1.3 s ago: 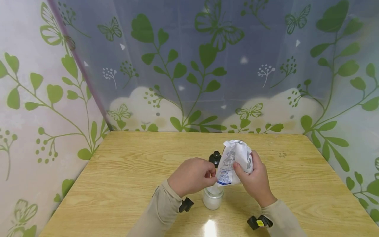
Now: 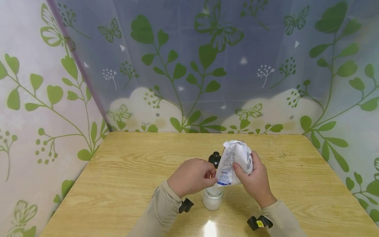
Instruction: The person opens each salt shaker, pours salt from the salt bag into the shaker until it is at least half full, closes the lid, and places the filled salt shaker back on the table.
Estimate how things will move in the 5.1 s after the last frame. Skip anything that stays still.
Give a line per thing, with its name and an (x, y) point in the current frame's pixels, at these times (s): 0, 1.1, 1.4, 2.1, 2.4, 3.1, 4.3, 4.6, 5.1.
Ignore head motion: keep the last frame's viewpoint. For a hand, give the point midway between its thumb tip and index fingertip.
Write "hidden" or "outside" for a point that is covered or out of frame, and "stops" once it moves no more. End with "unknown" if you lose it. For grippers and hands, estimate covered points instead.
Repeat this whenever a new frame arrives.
white salt bag with blue print: (234, 162) (233, 162) (233, 162) (234, 162) (234, 162) (234, 162) (238, 161) (241, 158) (239, 157)
left hand: (213, 176) (212, 177) (213, 177) (213, 176) (213, 177) (213, 177) (217, 171) (219, 170) (216, 163)

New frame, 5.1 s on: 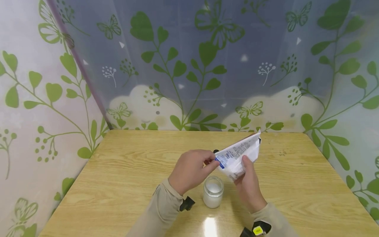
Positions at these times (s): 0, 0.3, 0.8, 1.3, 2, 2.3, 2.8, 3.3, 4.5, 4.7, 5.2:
white salt bag with blue print: (239, 155) (239, 155) (230, 153) (229, 160) (233, 171) (233, 173) (267, 168) (322, 178) (323, 193) stops
left hand: (216, 162) (217, 158) (208, 147) (213, 151) (221, 157) (223, 158) (215, 154) (201, 161) (205, 165) (211, 177) (211, 185)
right hand: (238, 150) (237, 150) (228, 161) (232, 146) (235, 161) (233, 164) (267, 155) (322, 168) (272, 157) (234, 152) (212, 155)

